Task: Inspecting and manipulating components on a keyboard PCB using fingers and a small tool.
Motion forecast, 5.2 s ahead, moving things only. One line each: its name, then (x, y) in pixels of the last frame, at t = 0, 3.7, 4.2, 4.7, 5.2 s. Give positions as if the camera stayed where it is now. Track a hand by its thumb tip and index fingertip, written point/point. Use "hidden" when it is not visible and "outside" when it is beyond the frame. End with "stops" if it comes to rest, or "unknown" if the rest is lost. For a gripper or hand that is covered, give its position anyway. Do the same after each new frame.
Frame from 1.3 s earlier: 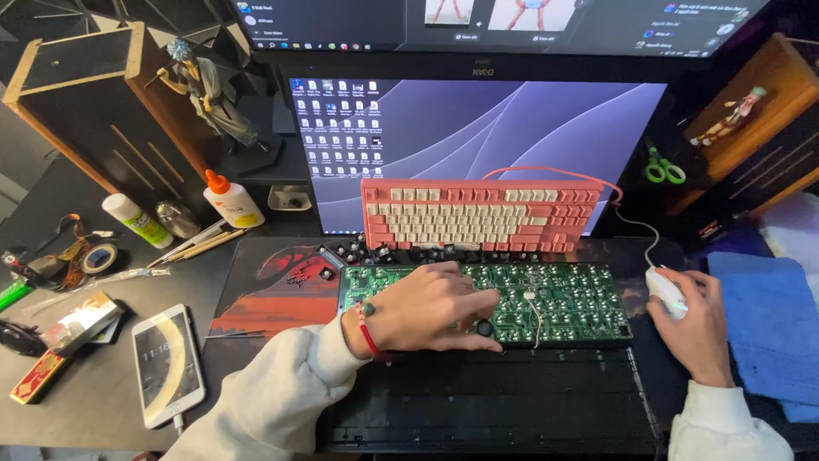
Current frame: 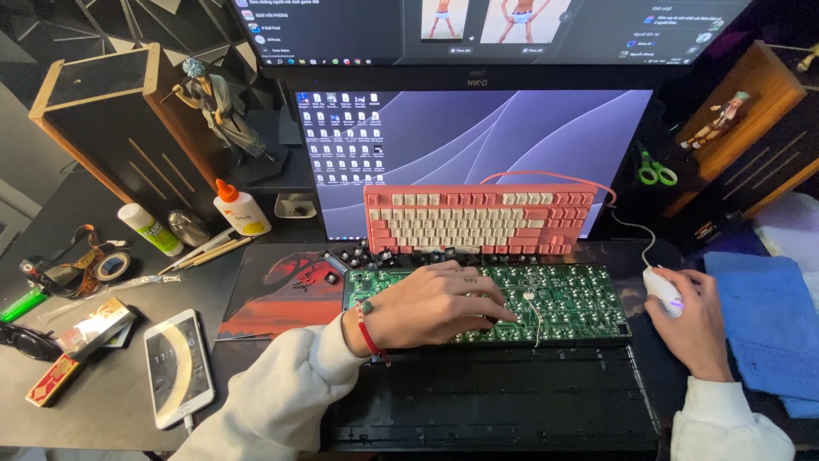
white wired computer mouse: (663, 292) (685, 311) stops
left hand: (493, 328)/(512, 318) (505, 359)/(494, 324) (508, 321)/(475, 302) (495, 338)/(497, 320) (493, 351)/(490, 312)
right hand: (649, 301)/(653, 272) outside (474, 329)/(494, 311) (504, 318)/(487, 304) (494, 326)/(472, 309)

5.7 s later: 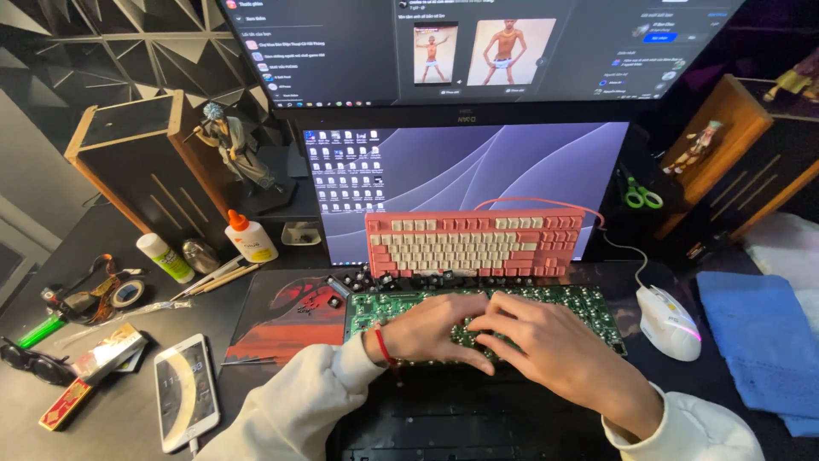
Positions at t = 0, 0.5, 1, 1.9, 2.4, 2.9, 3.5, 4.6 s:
small black screwdriver: (481, 331) (483, 332) (484, 333) (485, 340) (493, 342) (472, 347) (494, 335) (486, 331)
left hand: (491, 374)/(492, 332) (483, 378)/(490, 336) (495, 362)/(508, 303) (497, 367)/(496, 338) (501, 351)/(527, 329) (505, 375)/(470, 338) (498, 342)/(515, 321) (493, 350)/(503, 322)
right hand: (482, 347)/(470, 331) (485, 352)/(473, 333) (583, 304)/(574, 268) (649, 326)/(651, 295) (648, 330)/(649, 300) (646, 331)/(649, 300) (648, 331)/(650, 301) (651, 327)/(656, 297)

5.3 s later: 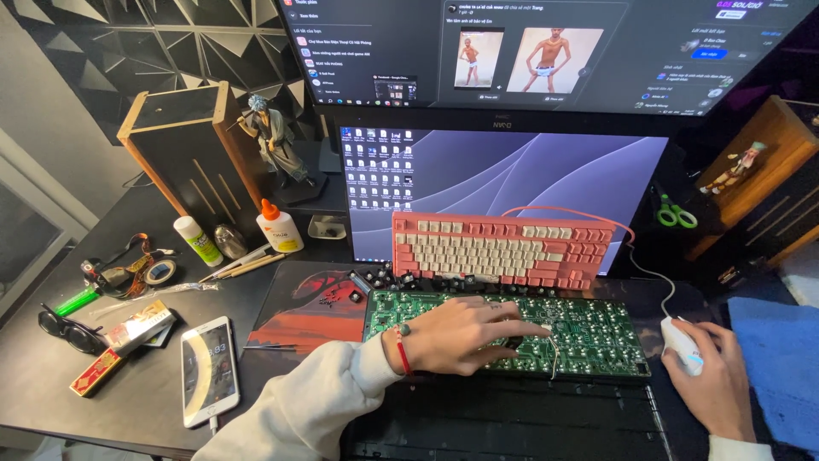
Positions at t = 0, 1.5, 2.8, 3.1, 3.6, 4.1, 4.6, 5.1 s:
small black screwdriver: (514, 341) (519, 346) (574, 335) (571, 332) (563, 325) (563, 326) (561, 331) (546, 335)
left hand: (516, 352)/(548, 327) (521, 369)/(535, 312) (459, 378)/(488, 309) (459, 379)/(485, 310) stops
right hand: (670, 353)/(674, 322) (677, 334)/(678, 318) (586, 332)/(583, 325) (565, 331)/(582, 333) (556, 327)/(554, 319) (561, 334)/(550, 314) (553, 337)/(546, 322) (549, 333)/(546, 321)

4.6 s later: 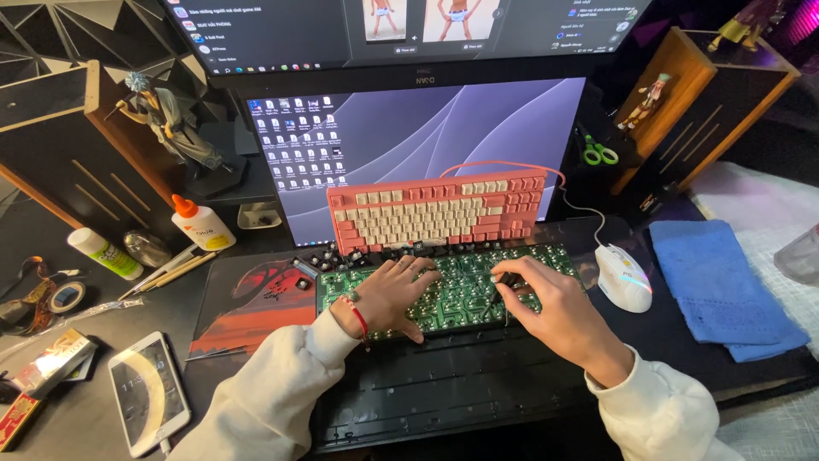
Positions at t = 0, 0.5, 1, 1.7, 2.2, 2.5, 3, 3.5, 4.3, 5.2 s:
small black screwdriver: (507, 280) (493, 288) (489, 298) (489, 310) (489, 318) (488, 315) (487, 315) (488, 309) (478, 316) (487, 317)
white wired computer mouse: (623, 278) (623, 278) (623, 278) (616, 267) (620, 261) (622, 261) (622, 263) stops
left hand: (422, 343)/(436, 278) (422, 342)/(437, 279) (479, 300)/(497, 257) (489, 312)/(509, 283) (497, 337)/(493, 313) (494, 329)/(499, 308) (494, 331)/(495, 306) (484, 309)/(505, 297) (494, 328)/(504, 306) (493, 328)/(495, 310)
right hand: (500, 288)/(492, 274) (496, 285)/(492, 274) (501, 297)/(492, 283) (603, 278)/(612, 240) (610, 265)/(612, 242) (611, 266)/(611, 241) (613, 271)/(614, 245) stops

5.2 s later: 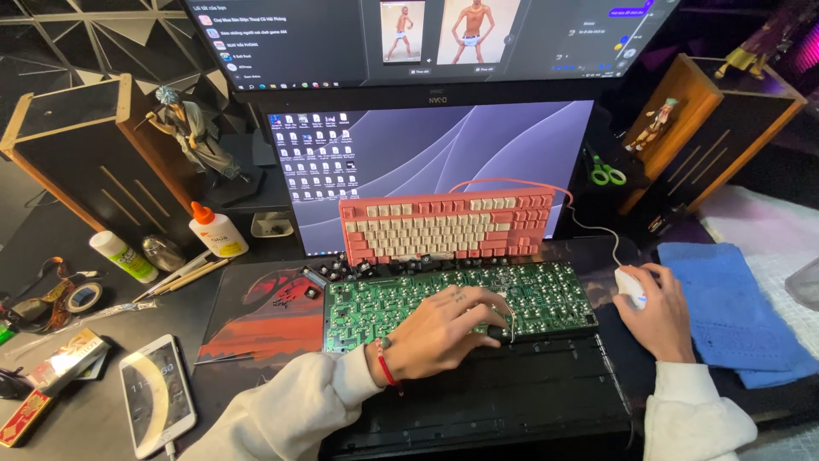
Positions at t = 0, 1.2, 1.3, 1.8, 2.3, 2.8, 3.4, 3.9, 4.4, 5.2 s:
small black screwdriver: (494, 332) hidden hidden hidden hidden hidden hidden hidden hidden (429, 265)
left hand: (499, 342)/(501, 325) (501, 401)/(499, 379) (501, 401)/(499, 381) (500, 400)/(502, 379) (501, 400)/(501, 378) (502, 399)/(501, 379) (500, 399)/(499, 379) (499, 400)/(500, 377) (500, 396)/(496, 380) (439, 268)/(435, 250)
right hand: (621, 296)/(623, 270) (460, 259)/(447, 230) (461, 260)/(447, 228) (488, 269)/(485, 242) (497, 269)/(496, 248) (621, 296)/(624, 266) (619, 297)/(618, 270) stops

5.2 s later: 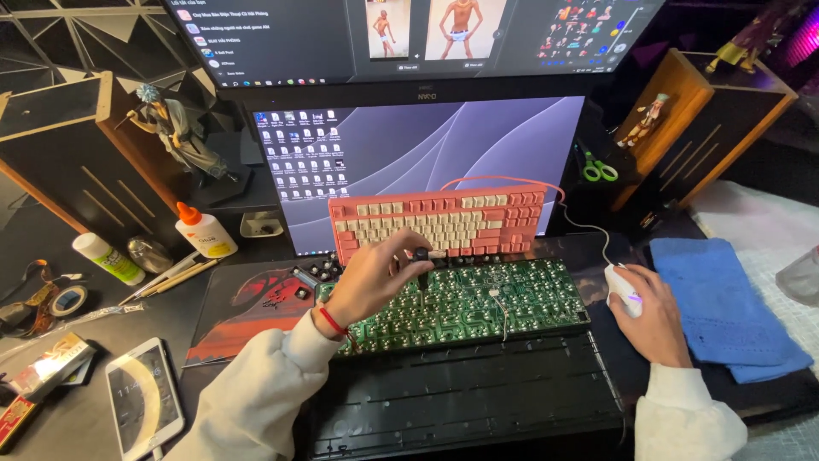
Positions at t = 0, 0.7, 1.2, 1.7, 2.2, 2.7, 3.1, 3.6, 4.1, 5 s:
small black screwdriver: (421, 264) (419, 262) (423, 266) (427, 270) (426, 267) (425, 273) (429, 277) (430, 279) (426, 273) (421, 263)
left hand: (431, 267)/(427, 248) (429, 266)/(428, 250) (433, 272)/(433, 253) (438, 278)/(438, 258) (424, 266)/(443, 248) (439, 289)/(419, 268) (422, 275)/(449, 265) (436, 285)/(443, 272) (437, 284)/(431, 265) (422, 262)/(430, 252)

